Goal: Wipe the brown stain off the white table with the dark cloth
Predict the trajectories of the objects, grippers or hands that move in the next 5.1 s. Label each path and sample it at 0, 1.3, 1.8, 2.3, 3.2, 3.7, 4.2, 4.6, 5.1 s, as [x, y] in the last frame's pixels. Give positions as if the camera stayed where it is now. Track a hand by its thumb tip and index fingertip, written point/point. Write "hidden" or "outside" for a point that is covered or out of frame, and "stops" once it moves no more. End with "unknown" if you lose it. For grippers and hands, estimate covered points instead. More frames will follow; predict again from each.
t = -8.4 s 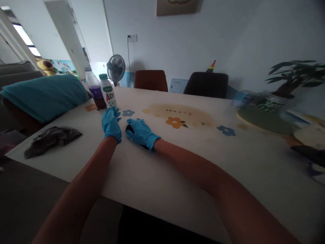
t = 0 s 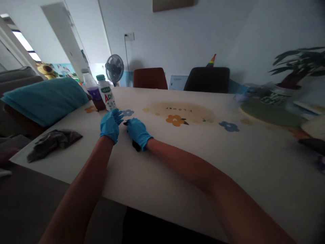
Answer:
black wiping cloth: [134, 139] [152, 133] [158, 139] [193, 137] [173, 118] [188, 116] [202, 114] [219, 108] [200, 108]
right hand: [127, 125]/[126, 125] [150, 129]/[151, 130] [150, 133]/[152, 134] [191, 128]/[191, 133] [164, 109]/[163, 110] unknown

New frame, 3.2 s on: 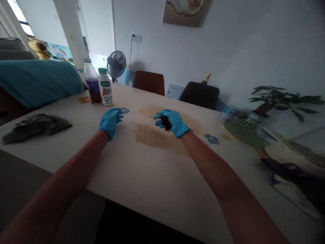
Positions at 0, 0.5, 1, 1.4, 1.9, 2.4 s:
black wiping cloth: [166, 123] [179, 123] [192, 124] [206, 121] [191, 118] [171, 120]

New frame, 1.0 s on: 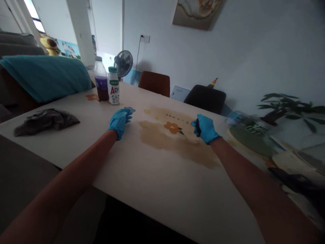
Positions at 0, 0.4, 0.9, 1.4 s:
black wiping cloth: [198, 127] [213, 126] [198, 122] [177, 122]
right hand: [198, 112]/[197, 117] [213, 107]/[213, 114] [192, 110]/[192, 110] [179, 110]/[175, 113]

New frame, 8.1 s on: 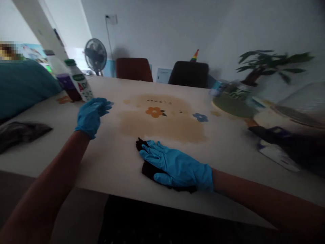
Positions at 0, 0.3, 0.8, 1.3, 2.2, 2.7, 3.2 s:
black wiping cloth: [155, 169] [121, 165] [107, 164] [95, 162] [214, 163] [212, 169] [161, 173]
left hand: [104, 105]/[105, 101] [96, 98]/[96, 94] [81, 89]/[83, 87] [81, 91]/[83, 91] [91, 101]/[91, 99] unknown
right hand: [152, 177]/[138, 151] [113, 173]/[100, 151] unknown

